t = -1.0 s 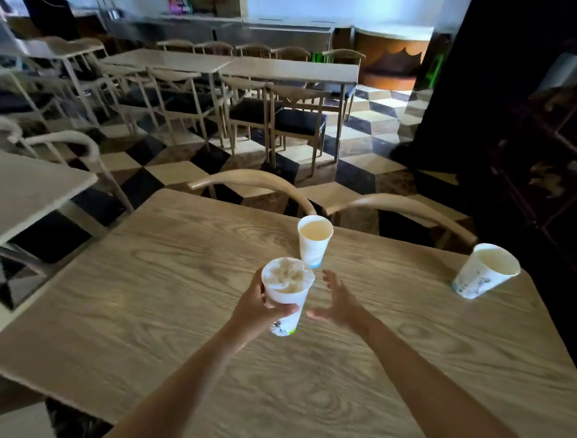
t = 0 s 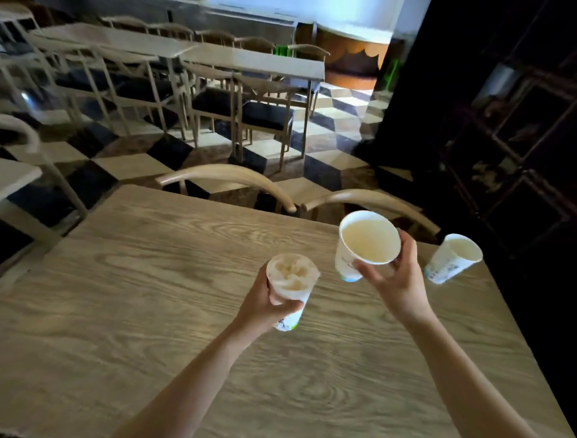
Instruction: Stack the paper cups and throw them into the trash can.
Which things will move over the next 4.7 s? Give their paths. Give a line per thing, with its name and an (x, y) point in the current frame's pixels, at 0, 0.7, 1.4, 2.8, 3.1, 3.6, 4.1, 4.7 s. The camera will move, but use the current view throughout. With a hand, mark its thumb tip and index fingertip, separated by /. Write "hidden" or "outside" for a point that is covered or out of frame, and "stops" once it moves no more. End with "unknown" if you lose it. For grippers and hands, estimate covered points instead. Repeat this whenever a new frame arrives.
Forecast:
paper cup stuffed with tissue: (290, 290) (514, 261) (453, 278) outside outside outside outside outside
white paper cup with blue base: (364, 247) (511, 305) (457, 296) outside outside outside outside outside
white paper cup with dark print: (453, 258) (453, 258) (453, 258) outside outside outside outside outside
left hand: (303, 308)/(289, 267) (535, 292)/(506, 241) (478, 305)/(442, 267) outside outside outside outside outside/(566, 425)
right hand: (352, 262)/(385, 230) (490, 303)/(524, 270) (458, 278)/(481, 262) outside outside outside outside outside

